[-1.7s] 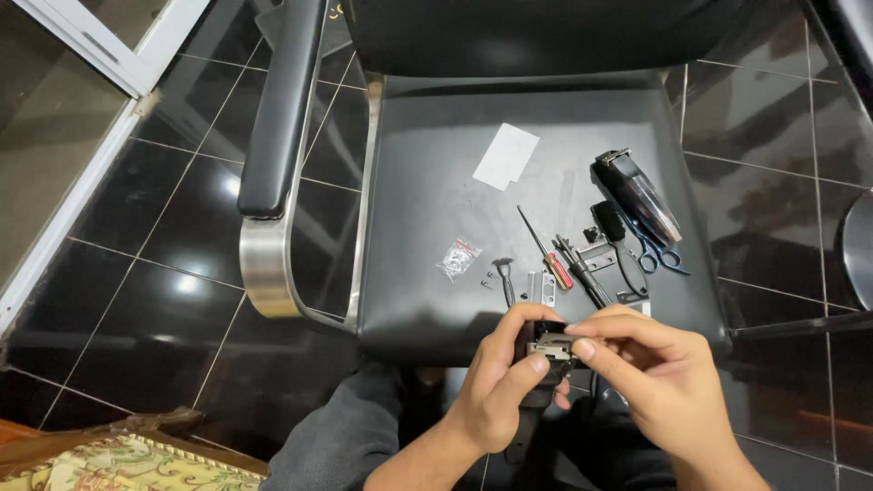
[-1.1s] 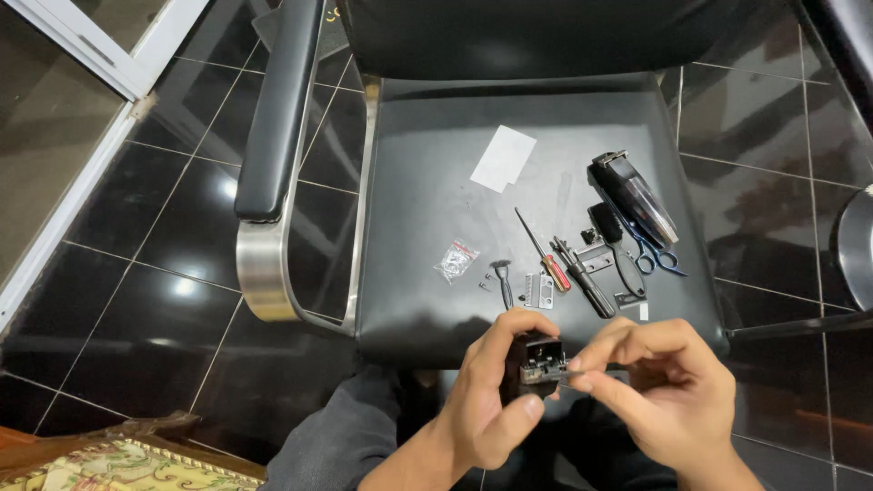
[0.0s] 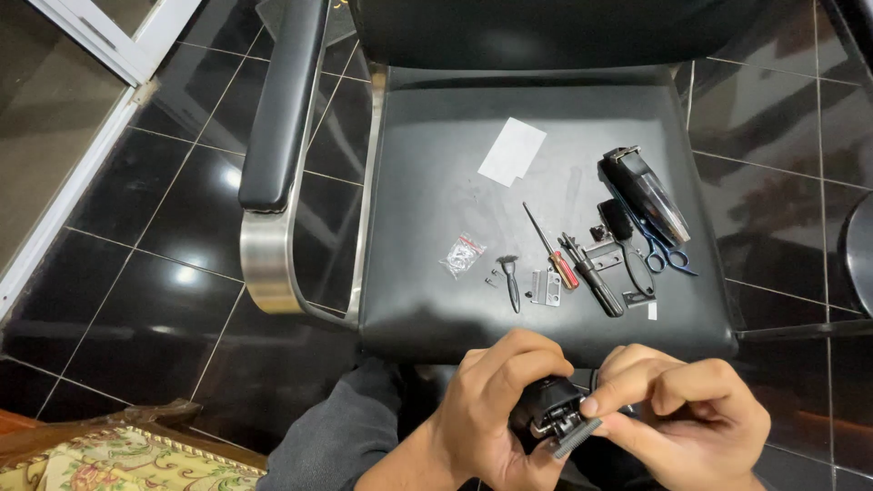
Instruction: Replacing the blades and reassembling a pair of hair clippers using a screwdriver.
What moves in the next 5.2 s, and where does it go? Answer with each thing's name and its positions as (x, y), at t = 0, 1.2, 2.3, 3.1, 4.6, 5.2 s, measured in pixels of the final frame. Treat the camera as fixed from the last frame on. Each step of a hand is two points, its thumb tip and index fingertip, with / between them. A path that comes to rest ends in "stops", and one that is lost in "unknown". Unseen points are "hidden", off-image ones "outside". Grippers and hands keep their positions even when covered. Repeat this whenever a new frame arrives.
left hand: (569, 436)/(555, 368) (572, 438)/(562, 370) (555, 465)/(564, 372) (555, 441)/(561, 372) (580, 435)/(568, 389) (586, 447)/(567, 395)
right hand: (604, 421)/(665, 407) (606, 416)/(665, 408) (598, 450)/(594, 427) (593, 435)/(598, 419) (582, 426)/(601, 413) (588, 428)/(603, 417)

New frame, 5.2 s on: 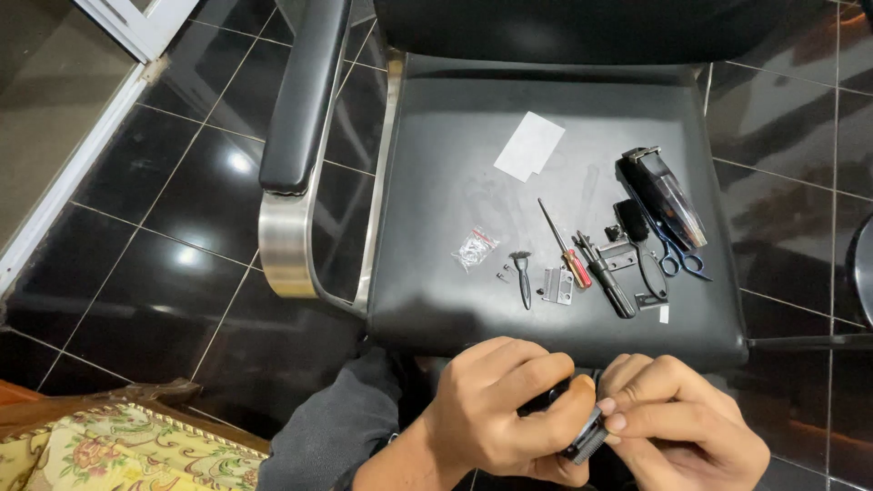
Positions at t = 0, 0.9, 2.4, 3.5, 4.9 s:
black hair clipper body: (557, 402) (556, 381) (516, 339) (540, 346) (541, 346)
small cutter blade with guide: (588, 441) (564, 341) (517, 269) hidden hidden
left hand: (602, 445)/(584, 392) (573, 346)/(583, 335) (537, 304)/(534, 270) (546, 308)/(556, 289) (547, 300)/(554, 294)
right hand: (602, 426)/(619, 416) (592, 344)/(585, 328) (579, 275)/(584, 257) (579, 302)/(573, 300) (568, 303)/(569, 308)

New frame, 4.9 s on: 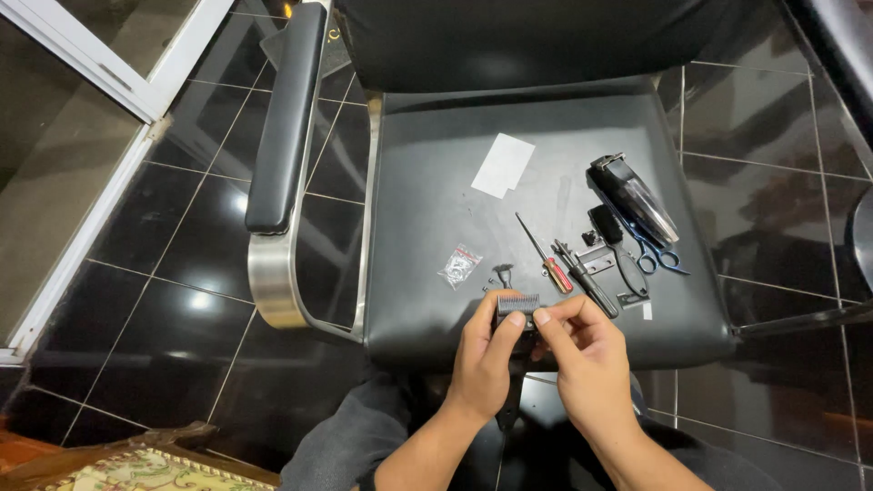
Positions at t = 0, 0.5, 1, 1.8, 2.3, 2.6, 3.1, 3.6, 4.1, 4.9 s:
black hair clipper body: (516, 360) (514, 358) (516, 358) (499, 350) (509, 355) (513, 359) (516, 357) (524, 359) (526, 360) (512, 364)
wide metal comb blade: (517, 310) (513, 311) (510, 313) (489, 304) (504, 308) (506, 309) (509, 310) (518, 313) (520, 316) (503, 309)
left hand: (517, 315)/(525, 308) (514, 314)/(523, 307) (513, 316)/(522, 312) (488, 302)/(502, 299) (505, 309)/(512, 305) (507, 312)/(513, 305) (509, 313)/(517, 305) (521, 318)/(523, 310) (522, 317)/(528, 312) (501, 306)/(518, 307)
right hand: (540, 316)/(543, 321) (536, 316)/(535, 322) (535, 319)/(535, 324) (524, 309)/(524, 304) (531, 340)/(531, 326) (531, 338)/(538, 333) (532, 338)/(535, 330) (539, 328)/(543, 328) (542, 328)/(547, 318) (596, 304)/(614, 284)

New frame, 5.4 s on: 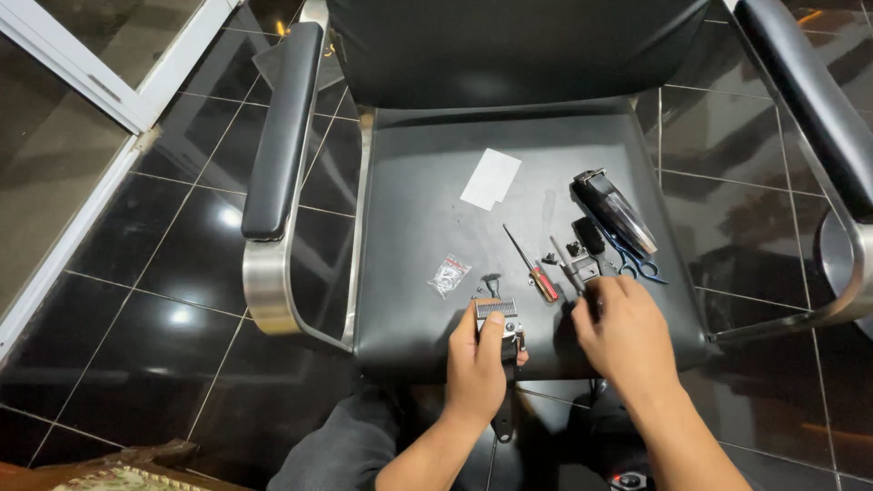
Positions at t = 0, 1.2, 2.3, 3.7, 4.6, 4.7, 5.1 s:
black-handled screwdriver: (578, 282) (571, 328) (574, 338) (569, 341) (575, 335) stops
left hand: (496, 314)/(512, 319) (496, 316)/(510, 322) (515, 325)/(515, 325) stops
right hand: (580, 300)/(593, 289) (582, 329)/(586, 311) (577, 325)/(601, 314) (577, 335)/(583, 316) (585, 315)/(596, 309) stops

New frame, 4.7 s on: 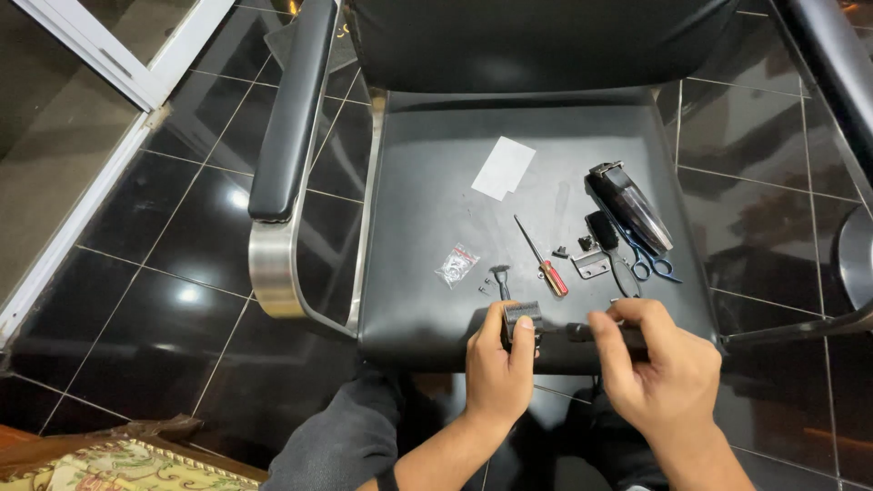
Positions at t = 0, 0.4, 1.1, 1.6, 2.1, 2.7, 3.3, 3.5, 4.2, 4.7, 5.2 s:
black hair clipper body: (521, 355) (522, 354) (483, 348) (490, 348) (507, 357) (511, 362) (513, 368) (517, 370) (521, 368) stops
wide metal comb blade: (522, 316) (523, 316) (482, 291) (495, 299) (517, 312) (525, 320) (535, 324) (539, 326) stops
black-handled screwdriver: (595, 331) (596, 331) (593, 322) hidden hidden hidden hidden hidden (627, 355) (601, 363) (596, 360)
left hand: (527, 318)/(526, 318) (528, 319)/(527, 319) (457, 276)/(494, 299) (468, 283)/(507, 290) (492, 298)/(528, 304) (499, 309)/(540, 311) (504, 314)/(548, 321) (512, 318)/(554, 323) (518, 335)/(552, 318) stops
right hand: (599, 314)/(615, 311) (600, 312)/(614, 310) (617, 272)/(611, 262) (541, 288)/(540, 274) (538, 282)/(537, 274) (540, 279)/(545, 268) (537, 358)/(531, 337) (539, 358)/(538, 339) (656, 322)/(650, 295) (633, 360)/(668, 349) (611, 350)/(647, 346)

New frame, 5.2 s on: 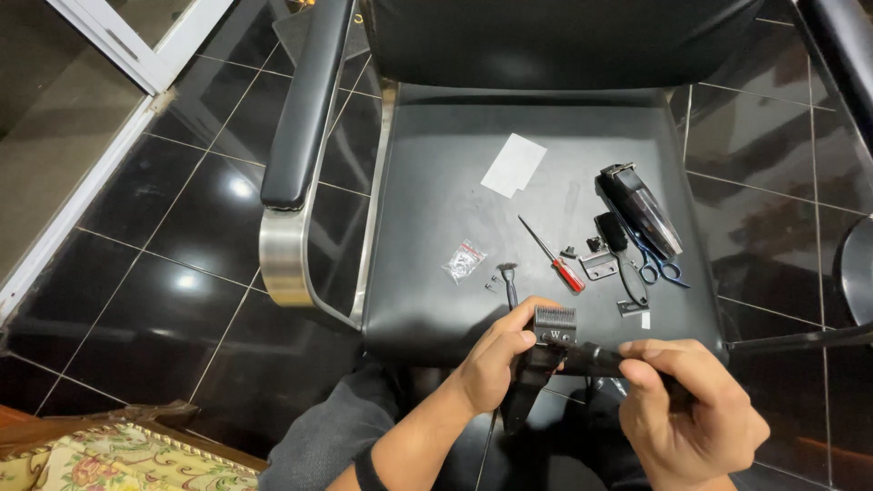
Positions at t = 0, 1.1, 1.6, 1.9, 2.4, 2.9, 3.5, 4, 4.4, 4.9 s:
black hair clipper body: (535, 368) (528, 344) (523, 341) (522, 339) (519, 337) (516, 333) (519, 334) (507, 329) (500, 349) (505, 354)
wide metal comb blade: (555, 325) (543, 318) (538, 314) (535, 313) (533, 311) (528, 308) (531, 308) (514, 286) (483, 279) (475, 284)
black-handled screwdriver: (611, 361) (603, 338) (598, 337) (596, 333) (592, 334) (591, 328) (590, 326) (628, 310) (557, 314) (544, 325)
left hand: (528, 333)/(566, 321) (551, 352)/(547, 312) (543, 345)/(538, 307) (542, 342)/(535, 305) (540, 339)/(534, 303) (534, 335)/(527, 300) (538, 335)/(530, 298) (530, 320)/(509, 278) (519, 315)/(510, 283) (515, 321)/(509, 298)
right hand: (628, 353)/(664, 349) (610, 335)/(618, 314) (614, 327)/(621, 325) (608, 324)/(616, 316) (603, 326)/(612, 324) (602, 331)/(610, 318) (595, 329)/(607, 319) (625, 311)/(631, 301) (560, 328)/(558, 321) (527, 338)/(522, 326)

